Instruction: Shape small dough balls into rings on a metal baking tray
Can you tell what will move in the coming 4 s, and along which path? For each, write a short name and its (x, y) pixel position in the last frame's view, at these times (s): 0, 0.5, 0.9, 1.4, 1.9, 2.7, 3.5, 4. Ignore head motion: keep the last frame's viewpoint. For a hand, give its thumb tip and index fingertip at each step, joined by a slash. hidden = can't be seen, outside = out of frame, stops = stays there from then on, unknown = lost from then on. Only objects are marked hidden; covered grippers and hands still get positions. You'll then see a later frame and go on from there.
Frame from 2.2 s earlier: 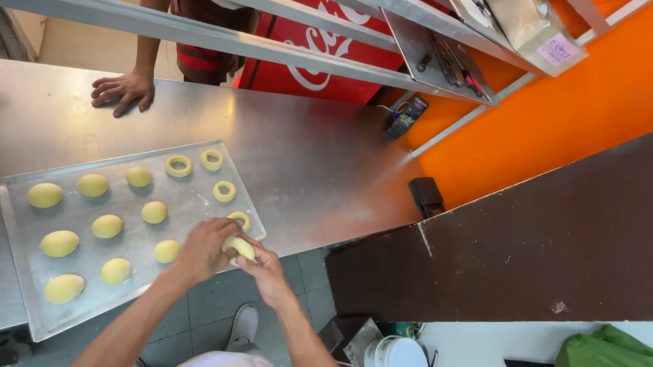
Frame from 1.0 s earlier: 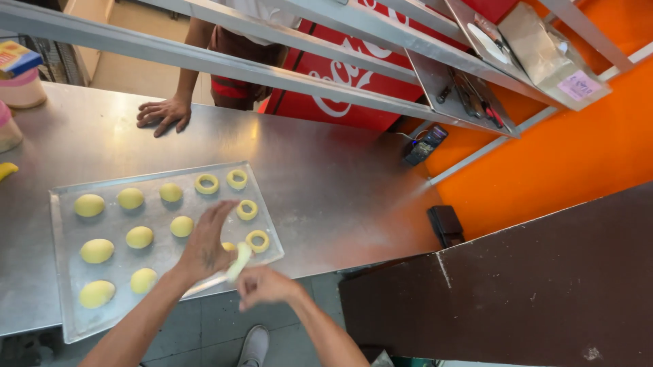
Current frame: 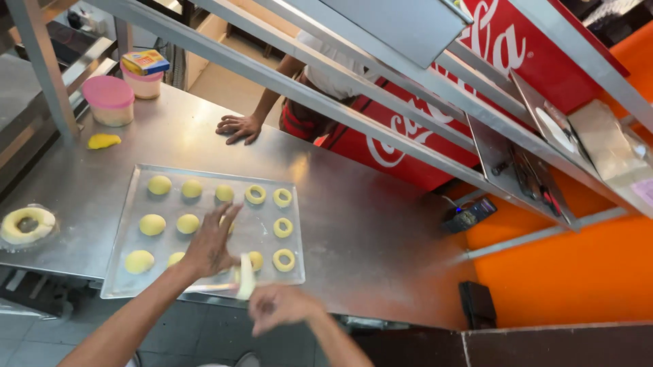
yellow dough piece: (246, 276) (220, 269) (214, 259) (276, 241) (275, 243) (258, 221) (262, 216) (264, 220)
metal baking tray: (207, 229) (207, 229) (207, 229) (207, 229) (207, 229) (207, 229) (216, 222) (216, 210)
left hand: (240, 265)/(240, 206) (227, 255)/(237, 204) (240, 242)/(237, 183) (284, 261)/(266, 203) (277, 221)/(275, 205) (253, 217)/(259, 204) (205, 185)/(201, 180) (259, 214)/(257, 212)
right hand: (257, 330)/(253, 316) (212, 318)/(217, 307) (208, 317)/(183, 282) (289, 253)/(285, 242) (297, 292)/(264, 267) (332, 270)/(342, 260) (306, 259)/(309, 257) (286, 279)/(294, 277)

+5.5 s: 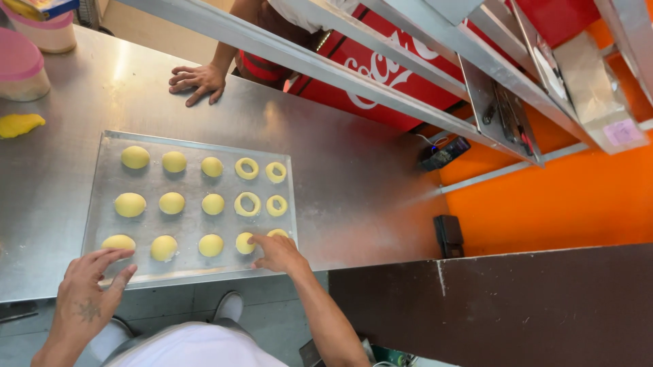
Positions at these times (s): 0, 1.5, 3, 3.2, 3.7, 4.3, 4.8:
yellow dough piece: (245, 243) (250, 239) (272, 235) (265, 226) (266, 228) (285, 246) (270, 235)
left hand: (132, 271)/(131, 252) (241, 258)/(239, 236) (280, 251)/(284, 237) (276, 248)/(279, 232) (272, 240)/(276, 229) (306, 259)/(323, 235) (276, 245)/(278, 231)
right hand: (254, 267)/(250, 242) (257, 256)/(253, 246) (284, 262)/(285, 253) (285, 256)/(283, 248) (278, 255)/(280, 254) (285, 295)/(289, 261) (302, 252)/(290, 241)

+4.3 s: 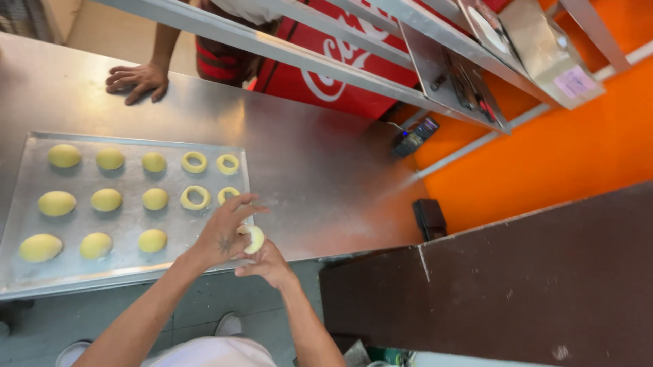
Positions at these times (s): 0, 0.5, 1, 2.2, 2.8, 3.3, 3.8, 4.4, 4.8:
yellow dough piece: (252, 240) (234, 229) (245, 238) (240, 243) (242, 229) (230, 253) (217, 255) (198, 262) (167, 246)
left hand: (252, 238)/(266, 211) (225, 230)/(226, 216) (237, 242)/(249, 230) (234, 244)/(240, 241) (246, 223)/(251, 223) (223, 243)/(230, 240) (227, 238)/(214, 186) (211, 240)/(172, 179) (167, 241)/(143, 170)
right hand: (229, 275)/(234, 242) (242, 228)/(231, 219) (241, 240)/(235, 242) (231, 249)/(229, 244) (241, 243)/(238, 234) (224, 270)/(225, 269) (232, 320)/(202, 278) (223, 306)/(206, 293) (183, 300)/(182, 287)

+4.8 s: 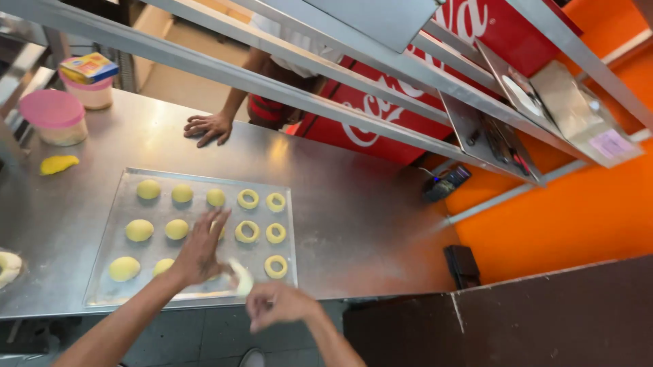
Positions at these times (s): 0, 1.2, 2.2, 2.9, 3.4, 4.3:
yellow dough piece: (241, 278) (261, 281) (268, 254) (261, 271) stops
left hand: (237, 273)/(228, 212) (273, 271)/(244, 209) (269, 260)/(276, 247) (253, 262)/(258, 258) (250, 281)/(246, 276) (240, 273)/(256, 267)
right hand: (253, 328)/(253, 316) (266, 322)/(264, 317) (301, 303)/(306, 278) (320, 306)/(323, 287) (293, 323)/(301, 308) (319, 320)/(321, 304)

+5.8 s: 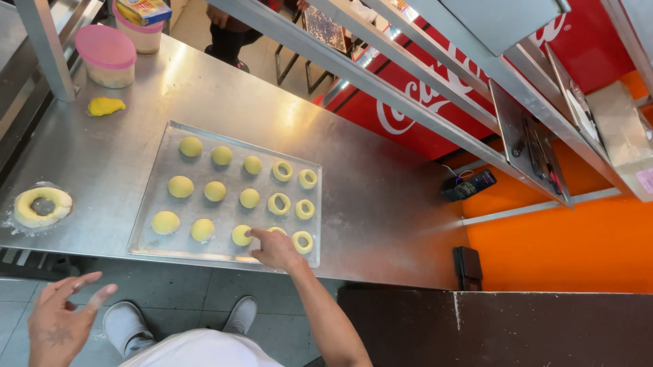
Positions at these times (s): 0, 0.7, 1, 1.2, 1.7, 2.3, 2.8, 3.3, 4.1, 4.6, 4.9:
yellow dough piece: (242, 236) (240, 236) (243, 239) (243, 236) (241, 229) (269, 256) (280, 235) (286, 242) (293, 240) (277, 244) (277, 247)
left hand: (113, 285)/(98, 276) (170, 274)/(161, 261) (182, 275)/(167, 253) (182, 276)/(167, 252) (180, 282)/(168, 250) (277, 266)/(269, 261) (280, 243)/(283, 226) (283, 240)/(290, 229) (294, 239)/(307, 213) (277, 238)/(279, 192) (275, 239)/(277, 191)
right hand: (253, 252)/(248, 233) (255, 251)/(245, 235) (257, 259)/(247, 239) (249, 260)/(248, 239) (247, 245)/(242, 244) (283, 254)/(271, 247) (301, 239)/(291, 232) (298, 247)/(298, 245) (297, 277)/(291, 231) (295, 292)/(298, 281) (294, 299)/(296, 286)

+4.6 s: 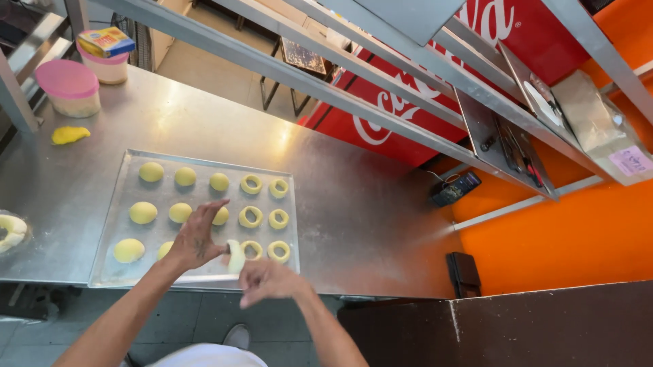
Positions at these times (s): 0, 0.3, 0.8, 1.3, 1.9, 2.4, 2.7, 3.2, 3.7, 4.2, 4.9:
yellow dough piece: (235, 256) (233, 260) (239, 257) (234, 260) (219, 267) (232, 267) (219, 277) (223, 236) (216, 251) (215, 250) (211, 252)
left hand: (231, 249)/(229, 201) (230, 250)/(226, 200) (232, 247)/(235, 197) (228, 254)/(220, 206) (224, 247)/(208, 186) (231, 277)/(215, 215) (223, 307)/(212, 234) (229, 246)/(235, 232) (215, 244)/(216, 227) (217, 240)/(222, 220) (204, 247)/(211, 239)
right hand: (243, 303)/(246, 290) (242, 310)/(245, 296) (234, 285)/(230, 263) (247, 293)/(244, 283) (237, 329)/(236, 315) (235, 296)/(231, 278) (232, 285)/(214, 252) (272, 293)/(283, 267) (277, 289)/(287, 267) (246, 296)/(262, 277) (220, 217)/(211, 205)

